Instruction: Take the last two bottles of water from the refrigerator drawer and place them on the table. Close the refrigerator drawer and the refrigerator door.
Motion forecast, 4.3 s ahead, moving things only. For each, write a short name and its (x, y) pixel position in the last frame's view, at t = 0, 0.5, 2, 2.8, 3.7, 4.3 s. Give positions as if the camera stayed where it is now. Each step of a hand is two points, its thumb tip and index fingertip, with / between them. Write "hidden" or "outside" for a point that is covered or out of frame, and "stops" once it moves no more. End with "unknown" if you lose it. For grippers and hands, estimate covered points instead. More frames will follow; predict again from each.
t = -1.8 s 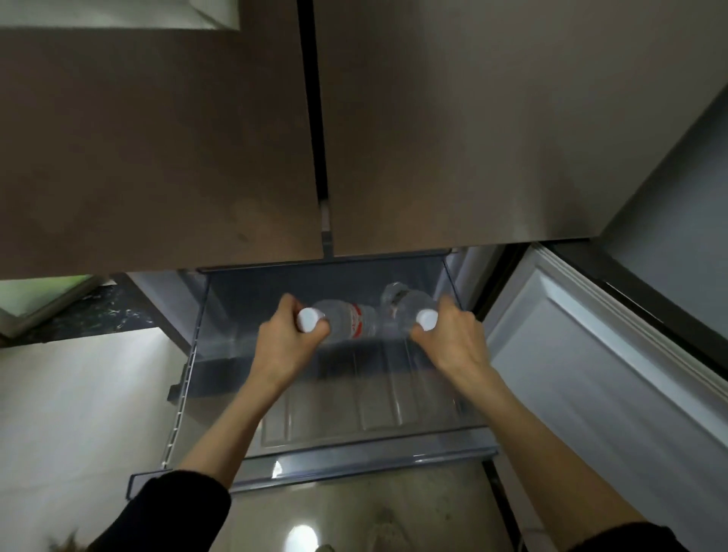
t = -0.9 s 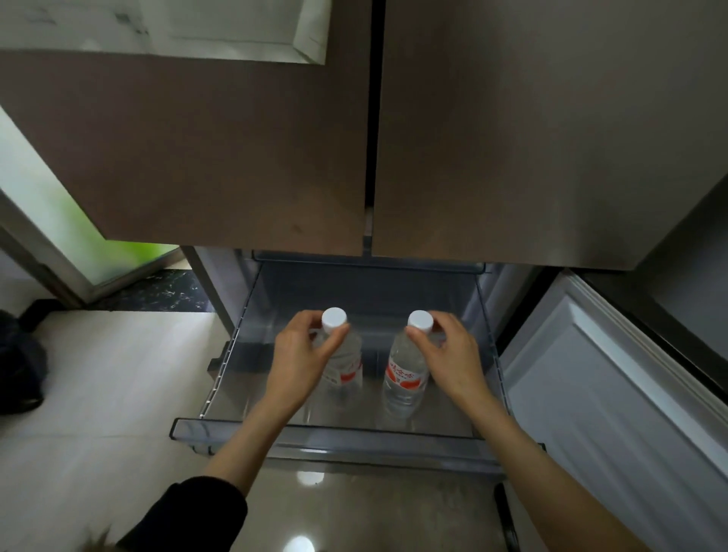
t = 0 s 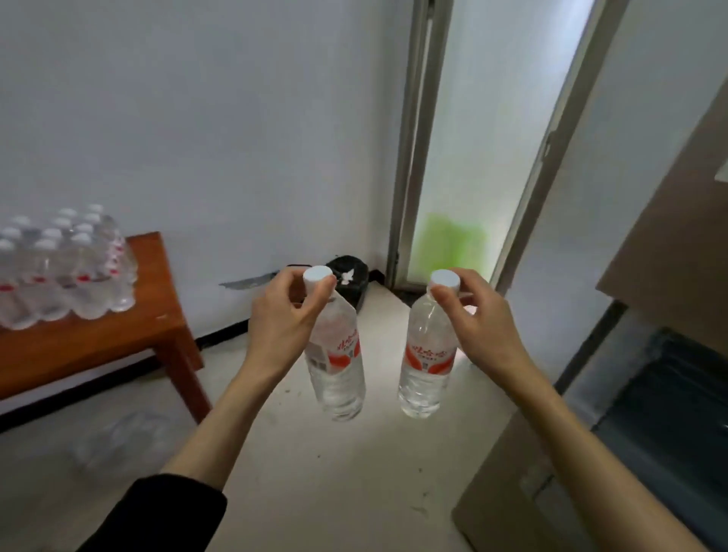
clear water bottle with white cap and red label: (334, 351) (15, 335) outside outside hidden hidden
clear water bottle with white cap and red label: (430, 348) (94, 300) outside outside hidden hidden
clear plastic refrigerator drawer: (665, 455) (665, 455) (665, 455) (665, 455) (665, 455) outside
left hand: (331, 275)/(320, 279) (26, 284)/(20, 287) outside (91, 208)/(113, 173) (537, 456)/(582, 413) outside
right hand: (432, 282)/(431, 276) (116, 261)/(127, 254) outside/(13, 256) (125, 224)/(154, 180) (593, 542)/(685, 527) outside

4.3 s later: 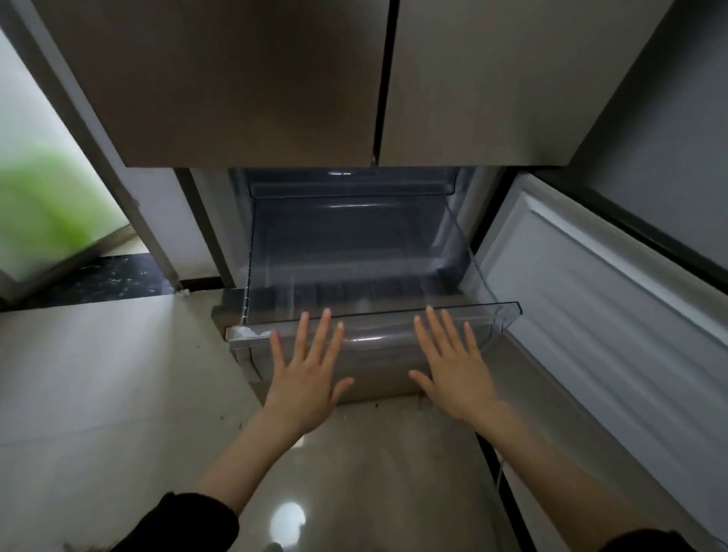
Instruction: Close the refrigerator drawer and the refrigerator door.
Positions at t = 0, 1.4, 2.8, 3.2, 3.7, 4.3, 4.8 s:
clear plastic refrigerator drawer: (366, 290) (353, 240) (329, 218) stops
brown refrigerator door with white lining: (614, 330) (614, 330) (614, 330) (655, 364) (610, 418) (384, 373) (363, 281)
left hand: (353, 378)/(337, 324) (336, 241)/(322, 204) (639, 385)/(662, 329) outside outside (310, 428)/(345, 371) (178, 284)/(188, 236)
right hand: (407, 377)/(420, 315) (396, 259)/(409, 220) outside outside outside (367, 418)/(354, 364) (233, 282)/(228, 220)

